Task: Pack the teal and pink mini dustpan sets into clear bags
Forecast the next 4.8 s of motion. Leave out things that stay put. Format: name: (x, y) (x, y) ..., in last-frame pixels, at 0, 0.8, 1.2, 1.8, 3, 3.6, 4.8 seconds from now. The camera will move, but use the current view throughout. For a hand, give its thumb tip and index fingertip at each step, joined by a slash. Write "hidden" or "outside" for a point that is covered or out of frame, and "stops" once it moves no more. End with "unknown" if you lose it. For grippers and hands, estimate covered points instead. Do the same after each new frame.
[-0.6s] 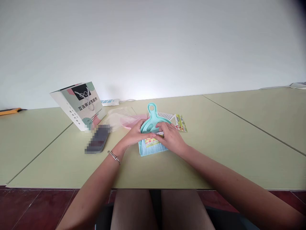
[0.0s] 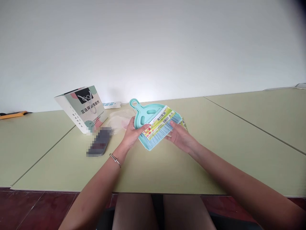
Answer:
teal dustpan and brush set: (153, 123) (175, 117) (169, 124) (163, 128) (167, 133) (156, 130) (161, 129)
yellow-green paper label: (159, 123) (181, 116) (175, 121) (171, 124) (177, 127) (164, 133) (161, 132)
clear plastic bag: (122, 121) (122, 121) (132, 122) (137, 104) (147, 123) (154, 120) (159, 114)
left hand: (150, 125)/(143, 119) (118, 129)/(126, 131) (136, 131)/(133, 126) (145, 125)/(147, 124) (134, 123)/(136, 125) (147, 127)/(149, 130) (153, 135)/(153, 129)
right hand: (168, 122)/(165, 120) (178, 117)/(179, 113) (173, 122)/(171, 119) (168, 125)/(166, 122) (175, 126)/(170, 124) (163, 132)/(162, 123) (176, 125)/(176, 123)

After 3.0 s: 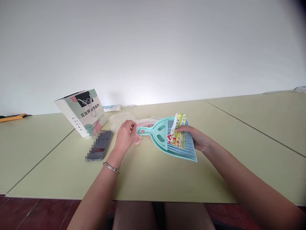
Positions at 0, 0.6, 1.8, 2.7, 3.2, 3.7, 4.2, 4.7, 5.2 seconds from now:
teal dustpan and brush set: (168, 137) (157, 134) (162, 133) (161, 134) (159, 131) (158, 128) (159, 131) (155, 136) (161, 143)
yellow-green paper label: (178, 131) (164, 138) (161, 136) (161, 134) (158, 131) (157, 127) (159, 130) (156, 135) (160, 141)
clear plastic bag: (147, 127) (157, 122) (163, 118) (162, 122) (159, 120) (158, 120) (161, 122) (157, 131) (168, 134)
left hand: (134, 126)/(137, 128) (148, 131)/(149, 134) (154, 139)/(154, 133) (149, 133)/(146, 132) (144, 129)/(143, 128) (146, 133)/(144, 130) stops
right hand: (176, 130)/(171, 128) (163, 136)/(162, 127) (177, 129)/(177, 126) (177, 143)/(166, 129) (174, 142)/(166, 127) (176, 128)/(173, 129) (177, 128)/(171, 131) (171, 134)/(175, 142) (179, 126)/(176, 129)

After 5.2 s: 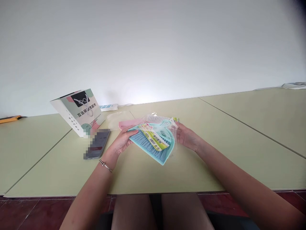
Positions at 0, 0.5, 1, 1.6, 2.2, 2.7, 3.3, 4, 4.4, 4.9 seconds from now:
teal dustpan and brush set: (155, 139) (158, 140) (160, 144) (157, 137) (164, 144) (157, 134) (151, 125) (154, 122) (157, 120) (154, 121)
yellow-green paper label: (154, 137) (157, 138) (160, 142) (156, 137) (163, 143) (155, 133) (151, 123) (152, 122) (154, 121) (151, 122)
clear plastic bag: (160, 130) (161, 132) (161, 137) (158, 132) (164, 139) (156, 131) (152, 128) (155, 123) stops
left hand: (140, 131)/(141, 128) (143, 133)/(144, 130) (145, 133)/(144, 129) (143, 130)/(142, 130) (148, 134)/(149, 131) (142, 129)/(141, 130) (142, 130)/(139, 128) (143, 128)/(142, 131) (149, 136)/(146, 128) (144, 130)/(135, 124)
right hand: (172, 123)/(170, 126) (171, 125)/(172, 128) (171, 123)/(169, 129) (168, 127)/(167, 129) (170, 126)/(180, 132) (168, 123)/(164, 125) (165, 133)/(165, 129) (168, 132)/(167, 127) (173, 125)/(171, 129) (172, 126)/(179, 114)

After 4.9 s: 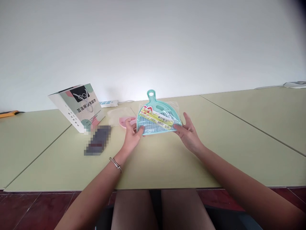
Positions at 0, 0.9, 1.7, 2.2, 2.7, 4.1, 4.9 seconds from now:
teal dustpan and brush set: (157, 117) (205, 122) (208, 125) stops
yellow-green paper label: (157, 118) (205, 121) (209, 125) stops
clear plastic bag: (158, 118) (206, 124) (211, 128) stops
pink dustpan: (125, 121) (132, 122) (156, 118) (156, 129) (152, 136) (153, 143) (157, 140)
pink brush with white bristles: (158, 117) (158, 117) (158, 117) (158, 117) (158, 117) (168, 112) (155, 136)
left hand: (146, 127)/(137, 120) (137, 132)/(137, 132) (128, 124)/(138, 122) (138, 122)/(138, 117) (142, 126)/(145, 127) (145, 126)/(149, 129) (151, 130)/(150, 132)
right hand: (174, 123)/(181, 110) (221, 119)/(224, 119) (193, 110)/(190, 113) (169, 126)/(168, 124) (163, 131)/(159, 126) (174, 100)/(173, 105) (157, 126)/(156, 124)

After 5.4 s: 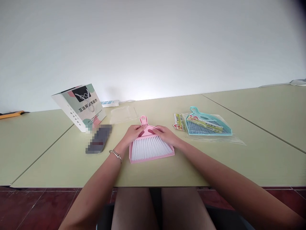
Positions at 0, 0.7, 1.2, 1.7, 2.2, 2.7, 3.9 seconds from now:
pink dustpan: (150, 144) (151, 141) (152, 141) (152, 141) (150, 139) (148, 135) (163, 126)
pink brush with white bristles: (149, 139) (149, 135) (150, 136) (150, 136) (148, 134) (147, 130) (160, 124)
yellow-green paper label: (179, 122) (179, 122) (168, 123) (172, 132) (172, 119) (149, 138) (164, 123)
left hand: (148, 125)/(140, 134) (148, 128)/(148, 131) (148, 133)/(149, 133) (148, 132)/(150, 133) (146, 129)/(145, 132) (143, 122)/(144, 128) (138, 119)/(133, 117)
right hand: (151, 129)/(151, 134) (154, 125)/(153, 129) (168, 127)/(168, 130) (170, 123)/(170, 120) (173, 114)/(178, 117) (152, 132)/(155, 131) (164, 124)/(165, 120)

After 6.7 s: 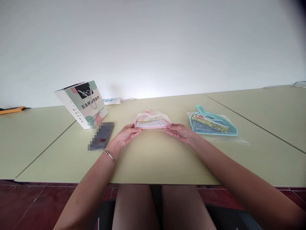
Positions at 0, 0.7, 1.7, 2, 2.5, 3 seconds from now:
pink dustpan: (153, 121) (153, 120) (151, 123) (148, 131) (150, 122) (155, 119)
pink brush with white bristles: (152, 119) (152, 118) (150, 119) (145, 128) (147, 120) (152, 119)
yellow-green paper label: (153, 119) (153, 118) (152, 124) (149, 133) (161, 125) (168, 121)
clear plastic bag: (153, 118) (154, 119) (153, 122) (150, 130) (153, 122) (154, 117)
left hand: (142, 129)/(142, 125) (143, 124)/(143, 126) (146, 130)/(146, 128) (138, 120)/(138, 119) (140, 121)/(136, 123) (137, 118)/(133, 122)
right hand: (166, 127)/(166, 125) (162, 129)/(166, 124) (165, 125)/(163, 121) (164, 126)/(160, 121) (163, 124)/(165, 125) (167, 120)/(169, 120)

